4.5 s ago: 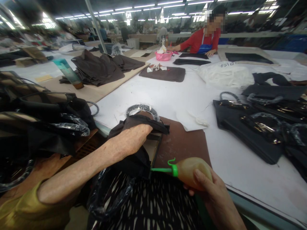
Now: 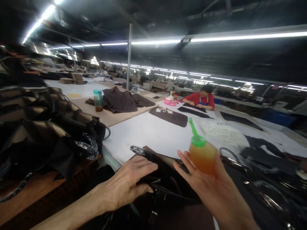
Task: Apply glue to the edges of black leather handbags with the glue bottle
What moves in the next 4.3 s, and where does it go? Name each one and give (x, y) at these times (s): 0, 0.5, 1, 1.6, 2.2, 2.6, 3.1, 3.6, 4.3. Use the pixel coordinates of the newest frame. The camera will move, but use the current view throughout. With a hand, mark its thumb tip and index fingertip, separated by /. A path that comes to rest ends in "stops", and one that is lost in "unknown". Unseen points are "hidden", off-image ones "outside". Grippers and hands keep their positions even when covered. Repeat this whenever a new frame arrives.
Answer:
glue bottle with green nozzle: (202, 153) (203, 149) (198, 145) (198, 144) (197, 145) (198, 147) (201, 146) (204, 149) (242, 183)
black leather handbag with tan sides: (166, 192) (161, 188) (163, 180) (163, 178) (165, 175) (165, 173) (166, 171) (165, 169) (154, 179)
left hand: (151, 185)/(160, 169) (153, 163)/(170, 165) (150, 167)/(151, 168) (141, 151)/(138, 142) (156, 151)/(144, 149) (151, 151)/(149, 149) (148, 150)/(149, 143) (152, 140)/(153, 139) (169, 144)/(170, 145)
right hand: (216, 149)/(197, 145) (216, 143)/(198, 141) (211, 138)/(193, 137) (209, 137)/(196, 134) (206, 138)/(193, 136) (208, 140)/(195, 137) (208, 141)/(196, 139) (213, 141)/(199, 141) (249, 185)/(240, 174)

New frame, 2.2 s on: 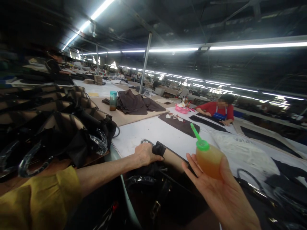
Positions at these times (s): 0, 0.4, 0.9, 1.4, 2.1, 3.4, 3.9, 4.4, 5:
glue bottle with green nozzle: (209, 160) (211, 162) (214, 162) (218, 166) (267, 218) (247, 207) (241, 210) (237, 212) (236, 219)
black leather handbag with tan sides: (170, 185) (170, 184) (171, 182) (170, 179) (158, 187) (144, 191) (143, 194) stops
left hand: (163, 158)/(151, 154) (158, 158)/(156, 155) (155, 156)/(156, 149) (160, 146)/(161, 145) (178, 153)/(178, 154) (167, 169)/(169, 169) (166, 168)/(168, 169) (168, 167)/(169, 168) (168, 167)/(169, 171)
right hand: (222, 154)/(206, 149) (223, 156)/(209, 150) (224, 157)/(209, 153) (230, 159)/(212, 156) (277, 223)/(265, 206) (246, 215)/(260, 196) unknown

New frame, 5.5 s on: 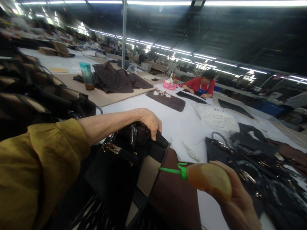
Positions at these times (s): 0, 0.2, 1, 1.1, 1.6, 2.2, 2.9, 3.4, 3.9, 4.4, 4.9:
glue bottle with green nozzle: (207, 178) (204, 183) (192, 200) (191, 201) (194, 187) (187, 165) (175, 152) (175, 154) (176, 158) (176, 158) (175, 162)
black leather handbag with tan sides: (130, 169) (129, 169) (130, 165) (130, 165) (137, 148) (130, 145) (128, 143) (127, 149) (125, 153) (125, 156) (124, 159)
left hand: (153, 141)/(155, 143) (153, 141)/(155, 143) (153, 140)/(154, 143) (153, 140)/(155, 142) (156, 127)/(157, 129) (151, 135)/(156, 133) (149, 129)/(152, 130) (147, 132)/(150, 134) (144, 136)/(149, 137) (142, 143)/(148, 143) (141, 148)/(149, 147)
right hand: (207, 182)/(213, 165) (204, 187)/(210, 169) (194, 207)/(199, 184) (193, 209)/(198, 186) (198, 189)/(197, 176) (189, 164)/(191, 158) (174, 152)/(181, 146) (176, 154)/(180, 149) (176, 157)/(179, 152) (176, 157)/(179, 152) (175, 160)/(178, 156)

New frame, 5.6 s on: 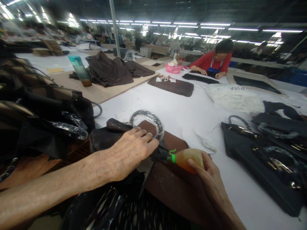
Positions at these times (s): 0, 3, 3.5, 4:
glue bottle with green nozzle: (189, 160) (189, 197) (191, 189) (185, 167)
black leather handbag with tan sides: (122, 167) hidden (122, 170) (121, 159)
right hand: (189, 158)/(190, 153) (192, 189)/(186, 182) (192, 190)/(197, 176) (185, 169)/(192, 157)

